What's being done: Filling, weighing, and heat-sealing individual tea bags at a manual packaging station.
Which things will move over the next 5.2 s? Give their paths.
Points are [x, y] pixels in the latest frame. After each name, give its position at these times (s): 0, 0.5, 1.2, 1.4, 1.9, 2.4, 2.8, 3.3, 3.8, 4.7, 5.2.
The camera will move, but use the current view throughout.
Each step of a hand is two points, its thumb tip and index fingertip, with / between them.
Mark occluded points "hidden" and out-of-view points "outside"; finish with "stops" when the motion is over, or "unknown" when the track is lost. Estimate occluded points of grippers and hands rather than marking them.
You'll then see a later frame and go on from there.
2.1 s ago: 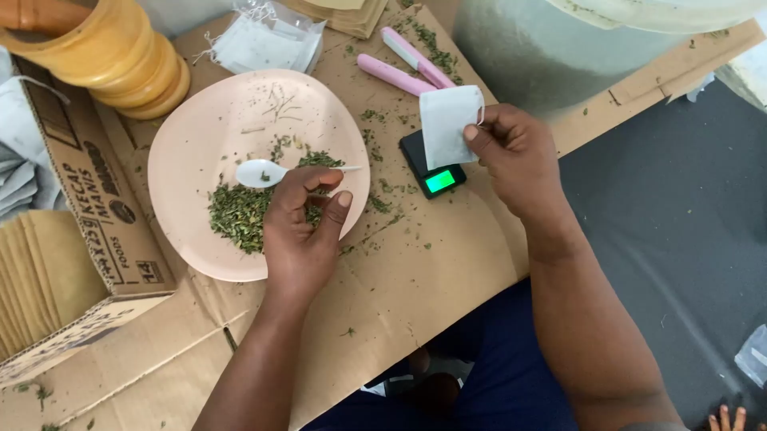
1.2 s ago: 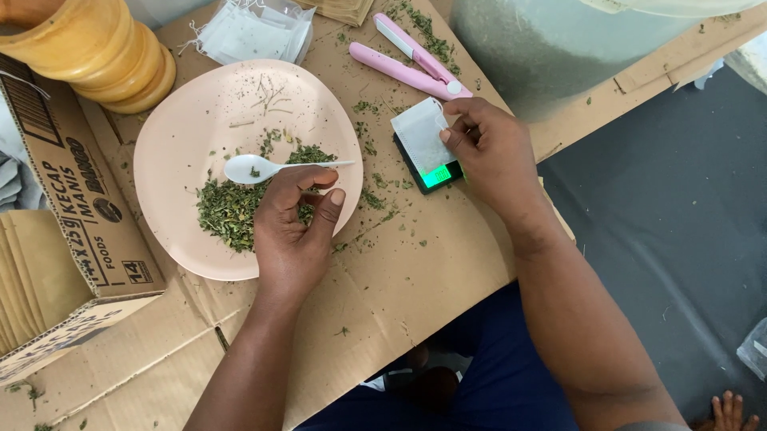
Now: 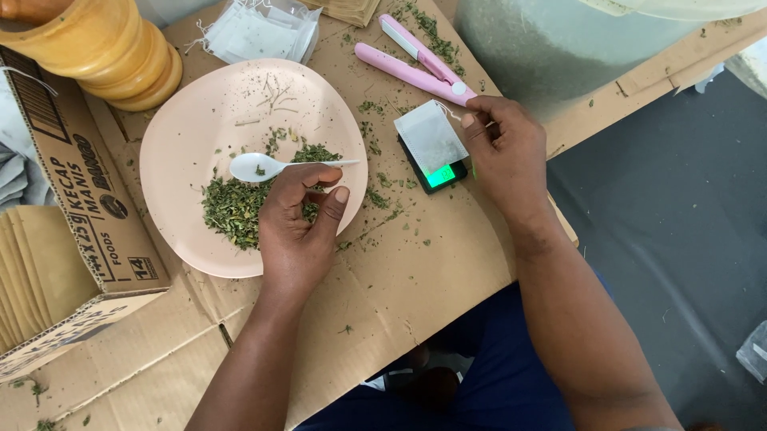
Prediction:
white tea bag: [430, 136] [430, 136] [430, 136] [430, 136] [430, 136] [430, 136] [430, 136] [428, 135] [423, 130] [321, 167] [312, 165]
white plastic spoon: [270, 166] [269, 167] [270, 167] [270, 166] [270, 167] [270, 167] [271, 167] [270, 167] [268, 168] [250, 167] [244, 167]
left hand: [340, 184]/[335, 175] [341, 186]/[335, 175] [340, 185]/[335, 175] [341, 185]/[336, 175] [344, 186]/[338, 174] [344, 186]/[338, 174] [343, 186]/[337, 175] [343, 186]/[337, 175] [346, 187]/[340, 174] [312, 179]/[309, 164] [300, 176]/[300, 162]
right hand: [475, 114]/[468, 100] [476, 111]/[472, 98] [479, 108]/[474, 96] [480, 108]/[475, 97] [478, 109]/[472, 98] [479, 111]/[473, 101] [470, 120]/[466, 110] [466, 128]/[461, 113] [463, 124]/[453, 110] [463, 129]/[440, 125] [447, 136]/[427, 146]

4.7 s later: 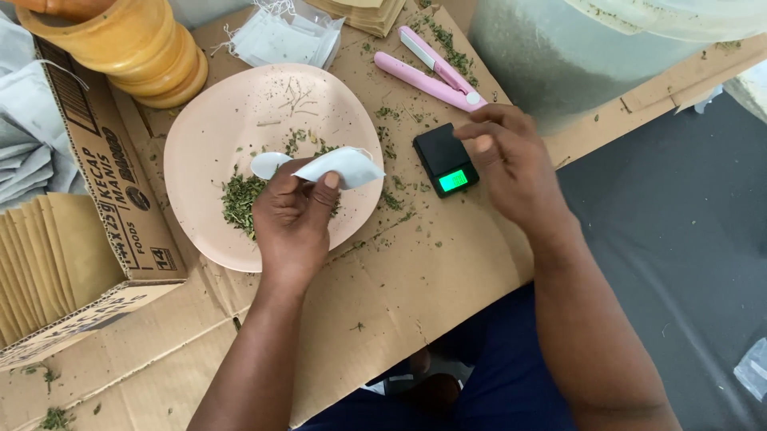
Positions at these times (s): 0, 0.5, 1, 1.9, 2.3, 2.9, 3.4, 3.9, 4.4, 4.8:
white tea bag: [342, 168] [333, 166] [337, 166] [338, 168] [338, 168] [339, 169] [339, 169] [339, 168] [358, 178] [370, 179]
left hand: [333, 179]/[331, 164] [322, 176]/[323, 163] [325, 176]/[326, 165] [326, 178]/[327, 166] [326, 176]/[328, 164] [328, 177]/[329, 165] [330, 177]/[331, 166] [330, 177]/[331, 166] [348, 183]/[348, 171] [363, 188]/[359, 173]
right hand: [480, 135]/[456, 132] [464, 142]/[441, 152] [453, 141]/[440, 153] [473, 135]/[443, 139] [476, 153]/[469, 125] [477, 171]/[468, 130] [481, 172]/[466, 129] [476, 172]/[463, 135] [425, 174]/[421, 148] [394, 190]/[390, 167]

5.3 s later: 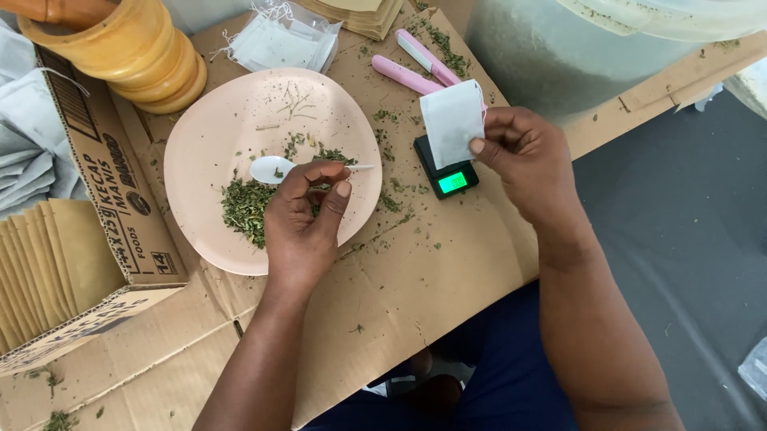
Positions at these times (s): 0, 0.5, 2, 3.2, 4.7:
white tea bag: [453, 123] [448, 135] [444, 142] stops
right hand: [468, 142]/[474, 120] [465, 148]/[472, 130] [489, 132]/[481, 130] [490, 132]/[482, 130] [469, 138]/[469, 129]

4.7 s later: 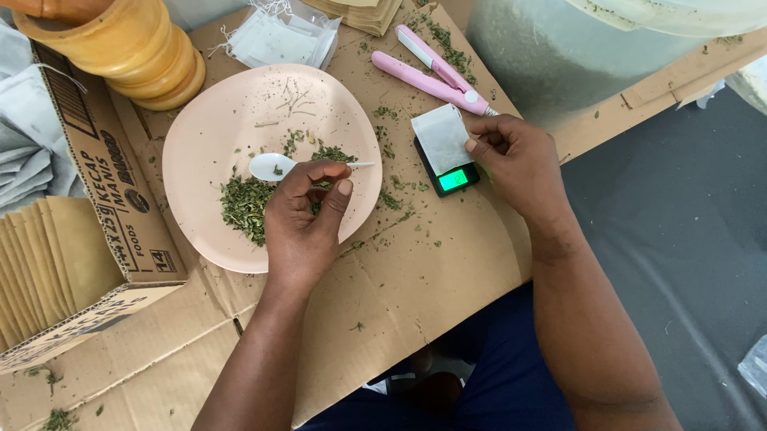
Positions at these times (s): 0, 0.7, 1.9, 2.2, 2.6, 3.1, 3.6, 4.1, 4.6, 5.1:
white tea bag: [442, 139] [441, 133] [213, 149] [223, 151] [245, 151] [267, 159] [266, 159] [246, 148] [297, 153] [331, 160]
white plastic spoon: [283, 166] [276, 167] [284, 168] [288, 166] [274, 97] [245, 101] [244, 103] [302, 139] [315, 193] [262, 168]
left hand: [345, 180]/[344, 168] [336, 177]/[337, 164] [182, 148]/[185, 148] [192, 151]/[200, 151] [213, 153]/[222, 152] [237, 157]/[244, 174] [235, 157]/[243, 178] [210, 148]/[228, 148] [276, 152]/[282, 148] [337, 174]/[326, 155]
right hand: [469, 135]/[469, 126] [471, 137]/[467, 120] [310, 164]/[301, 155] [304, 166]/[299, 156] [310, 102]/[293, 88] [297, 99]/[271, 85] [294, 102]/[271, 88] [331, 143]/[313, 139] [329, 180]/[325, 160] [351, 173]/[344, 168]

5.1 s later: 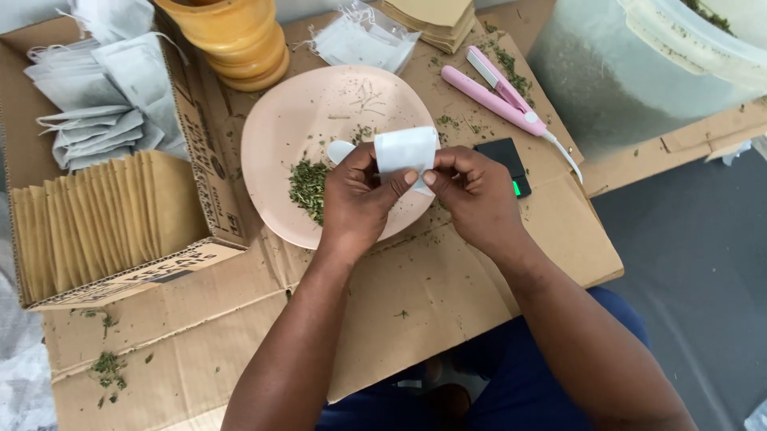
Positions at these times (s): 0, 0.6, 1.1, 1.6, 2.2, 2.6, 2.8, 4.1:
white tea bag: [406, 154] [389, 149] [384, 148] [382, 147] [383, 148] stops
white plastic spoon: [345, 152] [409, 184] stops
left hand: [413, 167]/[404, 149] [395, 157]/[389, 139] [392, 154]/[388, 138] [389, 154]/[385, 136] [391, 154]/[387, 136] [392, 155]/[388, 137] [392, 157]/[387, 138] [391, 161]/[387, 144]
right hand: [425, 168]/[420, 162] [547, 166]/[531, 152] [517, 176]/[501, 166] [516, 169]/[497, 165] [518, 166]/[497, 165] [553, 165]/[520, 151] [553, 178]/[534, 167] [550, 193]/[521, 180]

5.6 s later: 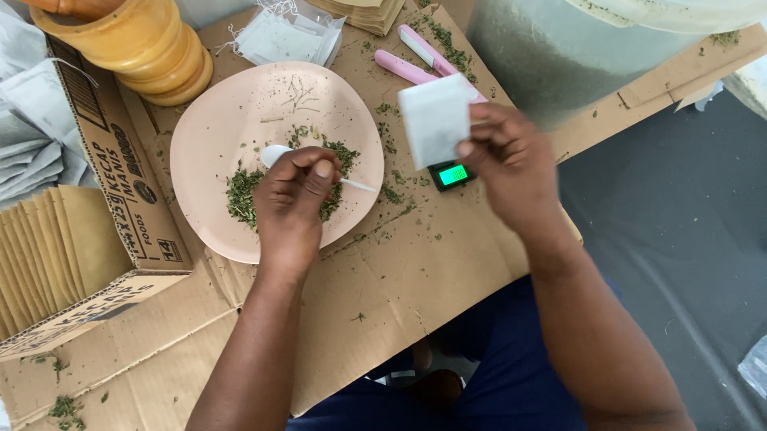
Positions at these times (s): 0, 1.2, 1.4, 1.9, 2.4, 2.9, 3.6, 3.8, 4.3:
white tea bag: [436, 120] [445, 136] stops
right hand: [458, 144]/[466, 107] [485, 133]/[479, 119] [484, 133]/[478, 119] [485, 133]/[479, 122] [485, 133]/[479, 122] [486, 131]/[479, 121] [486, 132]/[480, 120] [480, 132]/[474, 120] [473, 132]/[470, 118]

